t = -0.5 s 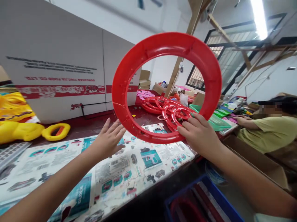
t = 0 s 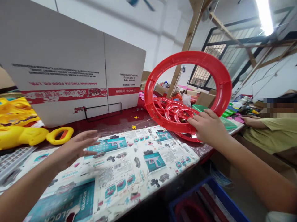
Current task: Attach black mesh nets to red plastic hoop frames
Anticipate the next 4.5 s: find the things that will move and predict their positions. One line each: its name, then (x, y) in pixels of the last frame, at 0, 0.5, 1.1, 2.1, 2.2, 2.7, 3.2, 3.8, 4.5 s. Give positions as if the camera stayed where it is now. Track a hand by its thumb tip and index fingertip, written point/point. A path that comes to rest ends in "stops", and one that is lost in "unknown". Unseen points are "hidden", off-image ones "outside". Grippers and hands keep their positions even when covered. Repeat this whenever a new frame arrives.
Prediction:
large red plastic hoop frame: (188, 93) (148, 70) (15, 107) (6, 148) (13, 146) (44, 148) (75, 155) (71, 159) (66, 166)
left hand: (99, 137)/(100, 131) (120, 131)/(130, 124) (111, 143)/(114, 132) (92, 143)/(86, 140) (95, 144)/(89, 141) (104, 153)/(102, 141) (111, 160)/(112, 151) (112, 154)/(117, 148) (109, 158)/(111, 159)
right hand: (197, 124)/(191, 123) (178, 111)/(174, 118) (125, 132)/(115, 123) (134, 120)/(133, 120) (120, 133)/(120, 128) (110, 146)/(111, 149) (109, 148)/(109, 151) (109, 147)/(109, 151) (110, 152)/(113, 153)

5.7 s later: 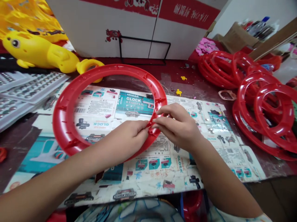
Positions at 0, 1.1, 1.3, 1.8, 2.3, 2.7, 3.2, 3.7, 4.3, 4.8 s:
large red plastic hoop frame: (110, 113) (114, 114) (112, 115) (112, 110) (111, 112) (112, 112) (112, 111) (125, 105) (126, 109) (126, 108)
left hand: (150, 127)/(151, 138) (147, 131)/(144, 134) (146, 131)/(143, 136) (140, 135)/(137, 143) (143, 136)/(136, 143) (140, 132)/(136, 140) (143, 133)/(141, 136) (147, 133)/(138, 135) (145, 131)/(141, 131) (142, 131)/(138, 136)
right hand: (155, 123)/(155, 125) (155, 123)/(154, 125) (156, 122)/(155, 123) (154, 123)/(156, 125) (153, 123)/(156, 128) (151, 127)/(153, 129) (155, 120)/(156, 123) (157, 123)/(159, 128) (157, 128)/(159, 130) (160, 124)/(162, 127)

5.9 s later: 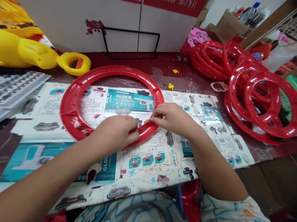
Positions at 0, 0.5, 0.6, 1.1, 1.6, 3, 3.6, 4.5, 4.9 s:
left hand: (135, 129)/(130, 135) (135, 130)/(129, 134) (135, 130)/(129, 134) (135, 130)/(128, 134) (140, 128)/(135, 133) (135, 131)/(132, 133) (137, 127)/(132, 131) (141, 125)/(136, 131) (138, 127)/(132, 132)
right hand: (152, 118)/(153, 121) (150, 119)/(148, 122) (150, 119)/(148, 122) (150, 120)/(154, 123) (149, 124)/(148, 129) (151, 122)/(153, 127) (152, 118)/(152, 122) (152, 122)/(152, 125) (153, 119)/(154, 122)

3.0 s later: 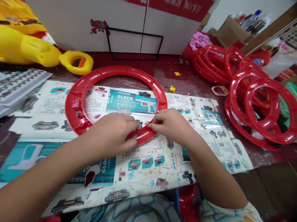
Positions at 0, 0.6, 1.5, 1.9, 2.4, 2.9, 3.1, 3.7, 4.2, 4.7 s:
large red plastic hoop frame: (116, 107) (113, 107) (115, 106) (112, 108) (111, 107) (116, 104) (114, 105) (111, 107) (109, 107) (105, 109)
left hand: (136, 132)/(132, 135) (138, 128)/(132, 132) (142, 126)/(137, 132) (139, 128)/(132, 133) (138, 128)/(130, 134) (136, 128)/(130, 131) (142, 126)/(134, 129) (136, 129)/(131, 133) (139, 133)/(131, 134) (137, 130)/(132, 134)
right hand: (152, 124)/(154, 129) (153, 120)/(153, 124) (153, 124)/(153, 126) (154, 121)/(154, 124) (153, 118)/(153, 121) (152, 121)/(154, 125) (151, 124)/(152, 128) (153, 121)/(152, 124) (152, 121)/(152, 124) (150, 122)/(151, 125)

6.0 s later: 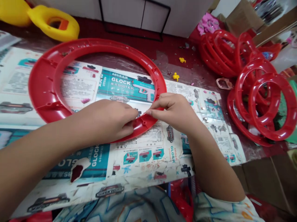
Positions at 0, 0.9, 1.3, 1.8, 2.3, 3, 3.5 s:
left hand: (129, 121)/(124, 124) (129, 122)/(121, 126) (141, 118)/(129, 124) (143, 117)/(133, 125) (138, 116)/(127, 123) (142, 117)/(132, 122) (133, 117)/(125, 123)
right hand: (149, 109)/(149, 114) (151, 111)/(158, 117) (151, 112)/(157, 119) (155, 113)/(161, 120) (156, 112)/(156, 117) (154, 111)/(154, 117) (152, 108)/(150, 111)

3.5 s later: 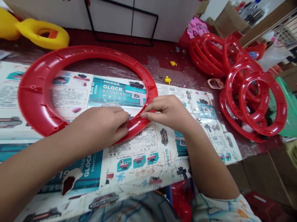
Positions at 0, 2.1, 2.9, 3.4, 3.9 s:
large red plastic hoop frame: (88, 95) (87, 97) (94, 95) (95, 95) (98, 97)
left hand: (125, 121)/(118, 128) (124, 122)/(122, 128) (127, 122)/(119, 129) (127, 123)/(119, 130) (135, 121)/(133, 127)
right hand: (143, 112)/(142, 115) (144, 110)/(144, 114) (146, 111)/(143, 114) (145, 114)/(148, 118) (147, 116)/(148, 120)

